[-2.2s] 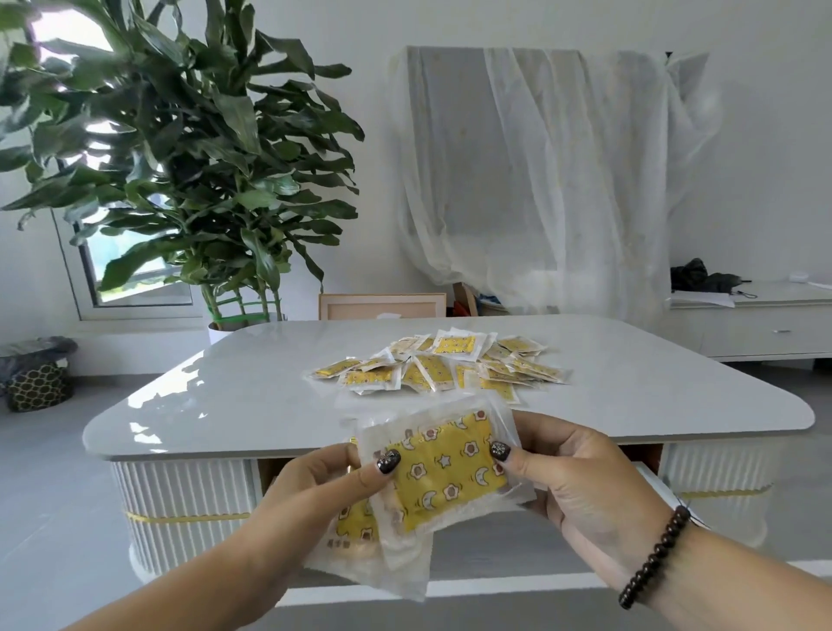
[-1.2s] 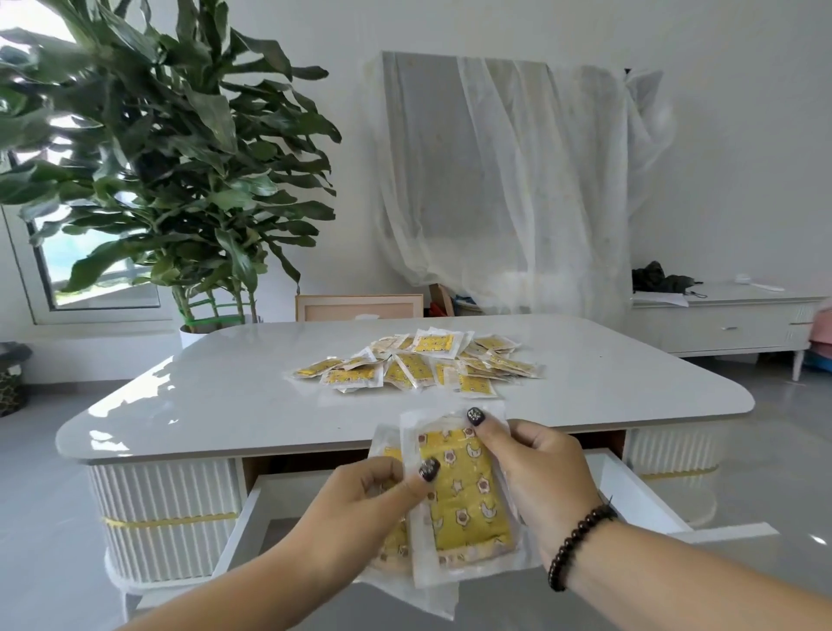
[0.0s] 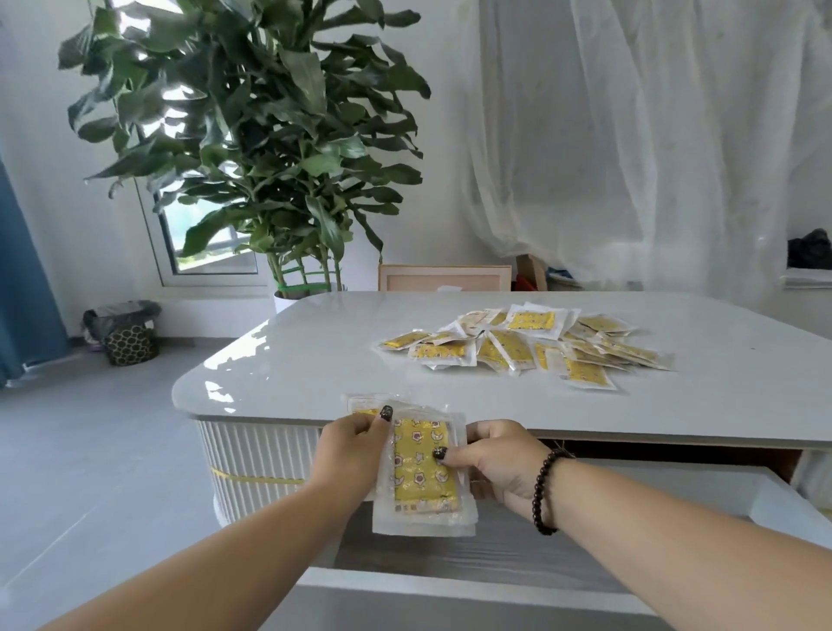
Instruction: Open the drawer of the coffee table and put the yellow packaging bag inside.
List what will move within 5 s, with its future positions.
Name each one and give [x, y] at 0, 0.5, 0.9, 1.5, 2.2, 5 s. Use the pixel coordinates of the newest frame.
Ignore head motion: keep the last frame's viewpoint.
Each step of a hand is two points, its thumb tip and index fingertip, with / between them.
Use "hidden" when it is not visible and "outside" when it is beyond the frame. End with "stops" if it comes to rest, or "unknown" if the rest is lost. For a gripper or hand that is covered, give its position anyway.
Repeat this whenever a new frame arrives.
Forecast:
stack of yellow packets: [424, 471] [404, 502] [390, 522] [373, 548] [373, 548] [381, 537]
stack of yellow packets: [368, 419] [305, 445] [315, 451] [351, 462] [418, 472] [433, 528]
left hand: [380, 413]/[388, 444] [289, 455]/[311, 425] [302, 467]/[323, 428] [333, 470]/[301, 397] [400, 476]/[410, 445] [377, 568]/[395, 517]

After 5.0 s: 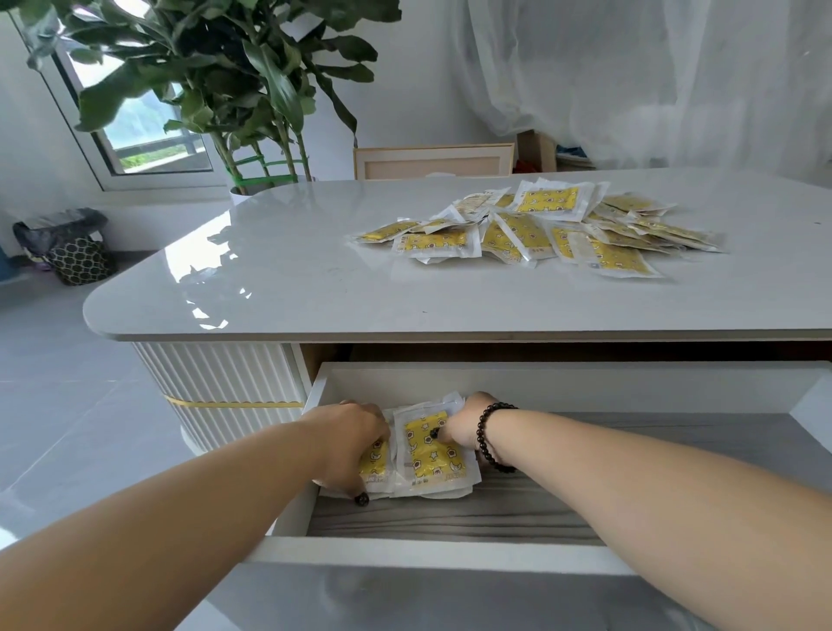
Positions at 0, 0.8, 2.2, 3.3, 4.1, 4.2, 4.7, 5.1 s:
stack of yellow packets: [435, 242] [435, 242] [463, 287] [620, 267] [514, 285] [528, 288] [652, 424] [695, 507]
left hand: [369, 493]/[388, 435] [427, 293]/[440, 292] [418, 313]/[435, 284] [545, 306]/[598, 270] [543, 380]/[523, 328] [536, 351]/[519, 323] [707, 463]/[612, 378] [739, 517]/[644, 414]
right hand: [444, 431]/[463, 419] [498, 322]/[497, 332] [568, 287]/[545, 277] [813, 228]/outside [747, 366]/outside [745, 378]/[809, 352] [791, 368]/[754, 327] [676, 378]/[663, 144]

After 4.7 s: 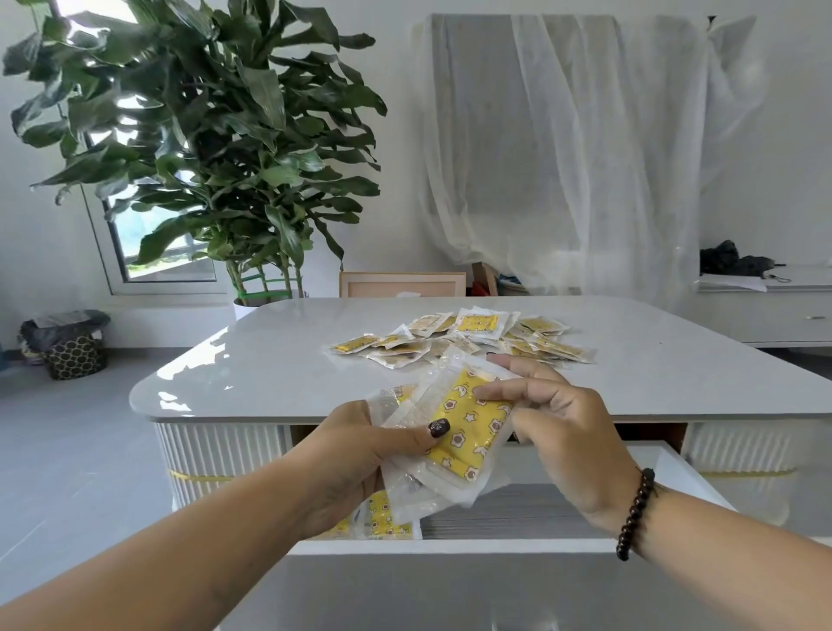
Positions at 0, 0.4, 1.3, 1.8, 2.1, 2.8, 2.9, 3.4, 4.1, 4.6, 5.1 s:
stack of yellow packets: [439, 436] [454, 467] [397, 405] [410, 411] [394, 415] [411, 420] [409, 421] [415, 452] [404, 465] [380, 449] [387, 438]
stack of yellow packets: hidden [516, 371] [499, 393] [485, 389] [487, 404] [508, 376] [506, 375] [491, 355] [449, 447] [455, 445] [474, 423]
left hand: [446, 444]/[442, 425] [464, 467]/[456, 441] [392, 396]/[371, 349] [410, 401]/[397, 358] [389, 405]/[378, 364] [409, 411]/[400, 370] [408, 412]/[398, 372] [398, 448]/[420, 426] [386, 401]/[419, 425] [365, 349]/[386, 410] [378, 346]/[389, 408]
right hand: [496, 417]/[471, 400] [462, 423]/[435, 340] [478, 377]/[501, 344] [460, 400]/[482, 378] [482, 444]/[485, 402] [492, 382]/[506, 369] [490, 386]/[506, 371] [512, 373]/[498, 363] [455, 473]/[412, 421] [465, 462]/[486, 392] [481, 427]/[487, 405]

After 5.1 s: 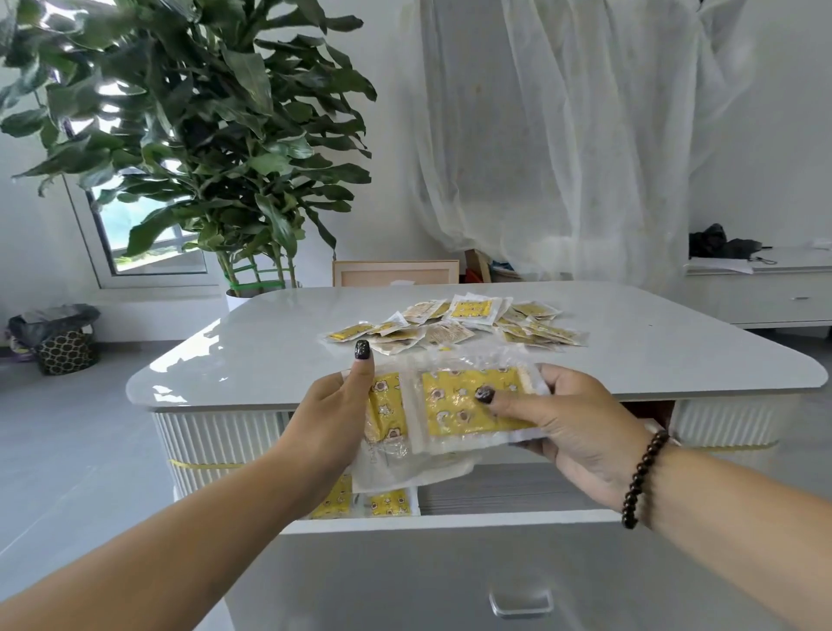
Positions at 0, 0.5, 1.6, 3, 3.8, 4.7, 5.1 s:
stack of yellow packets: [386, 419] [419, 442] [436, 483] [350, 469] [438, 470] [490, 497] [491, 500]
stack of yellow packets: [471, 402] [435, 431] [439, 387] [436, 492] [407, 508] [439, 491] [438, 494]
left hand: [376, 329]/[387, 390] [430, 410]/[431, 399] [419, 424]/[428, 431] [350, 452]/[353, 436] [420, 442]/[424, 408] [427, 473]/[430, 464] [425, 486]/[433, 475]
right hand: [477, 405]/[482, 385] [436, 430]/[457, 413] [449, 399]/[454, 387] [438, 478]/[446, 476] [441, 451]/[441, 457] [487, 488]/[493, 485] [488, 484]/[502, 484]

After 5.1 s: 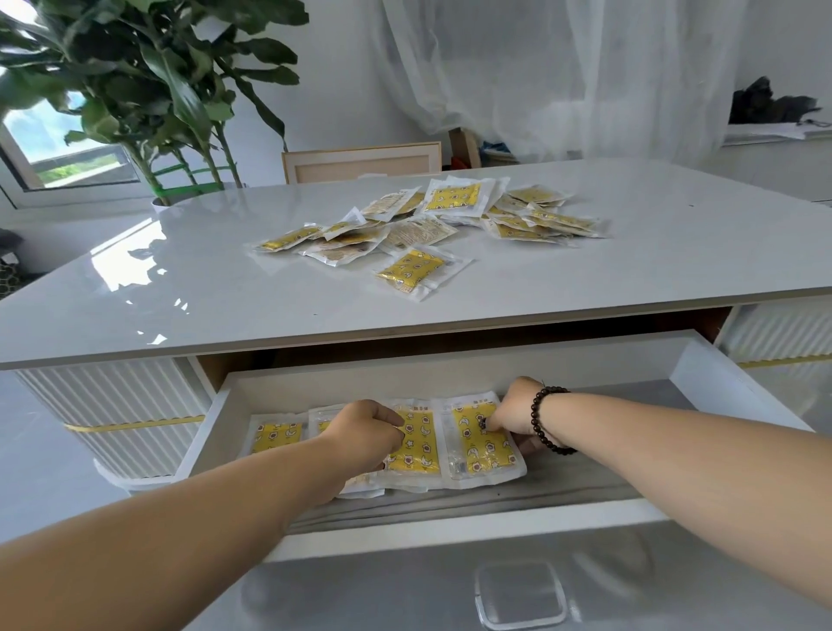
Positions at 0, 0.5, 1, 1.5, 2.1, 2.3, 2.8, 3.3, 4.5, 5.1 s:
yellow packet: [413, 269] [413, 269] [413, 269] [408, 265] [402, 268] [400, 272] [398, 290] [400, 291] [442, 195] [436, 201]
bunch of yellow packets: [346, 238] [346, 238] [346, 238] [346, 238] [351, 230] [342, 231] [349, 235] [350, 235] [355, 265] [352, 294]
left hand: [391, 438]/[403, 423] [393, 429]/[407, 416] [370, 358]/[396, 340] [349, 273]/[354, 258] [344, 244]/[351, 242] [319, 245]/[336, 233] [323, 243]/[330, 228] [324, 235]/[333, 241] [282, 224]/[296, 230] [283, 270]/[291, 257]
right hand: [476, 426]/[494, 423] [485, 422]/[499, 420] [469, 350]/[469, 345] [398, 273]/[421, 252] [397, 274]/[414, 273] [401, 277]/[414, 275] [391, 294]/[406, 281] [390, 290]/[406, 274] [441, 202]/[454, 169] [450, 207]/[471, 146]

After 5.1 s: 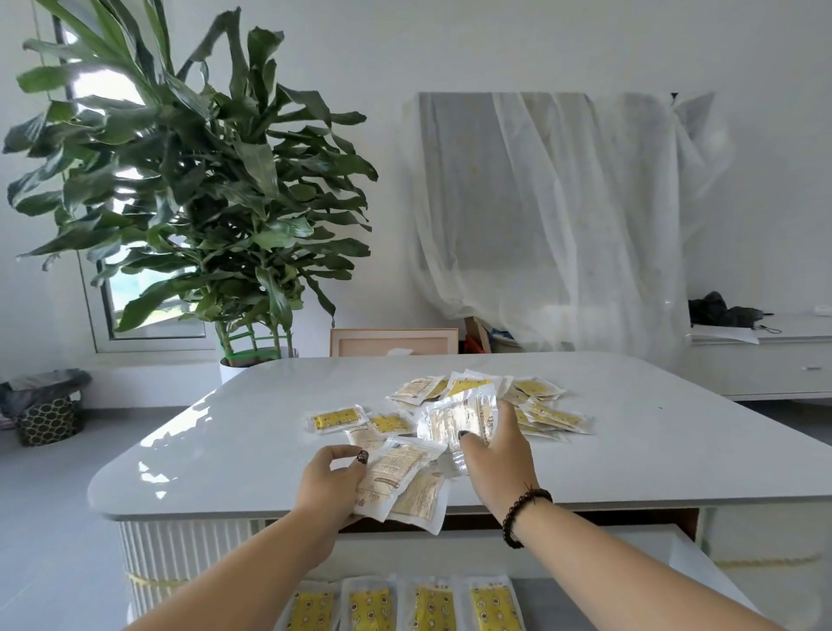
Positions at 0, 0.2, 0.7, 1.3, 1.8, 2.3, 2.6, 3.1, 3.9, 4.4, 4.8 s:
yellow packet: [462, 419] [452, 443] [406, 475] [330, 465] [311, 468] [318, 462] [355, 435] [384, 456] hidden hidden hidden
bunch of yellow packets: [400, 480] [404, 486] [385, 501] [328, 496] [309, 497] [315, 496] [355, 466] [387, 475] [402, 450] [377, 511] [397, 600]
pair of yellow packets: [387, 425] [387, 425] [387, 425] [387, 425] [376, 424] [378, 436] [421, 410] [496, 464] [469, 491] [470, 530] [455, 605]
left hand: [359, 462]/[364, 452] [359, 469]/[371, 461] [369, 460]/[380, 482] [301, 474]/[301, 473] [281, 474]/[274, 472] [283, 487]/[293, 455] [316, 461]/[325, 429] [350, 474]/[359, 461] [392, 449]/[384, 437] [372, 528]/[366, 492] [427, 572]/[425, 571]
right hand: [472, 433]/[484, 392] [453, 454]/[444, 447] [416, 493]/[408, 482] [405, 448]/[406, 426] [349, 450]/[375, 427] [415, 443]/[399, 432] [453, 416]/[452, 430] [529, 463]/[542, 442] [510, 487]/[480, 460] [459, 515]/[462, 523] [443, 574]/[437, 563]

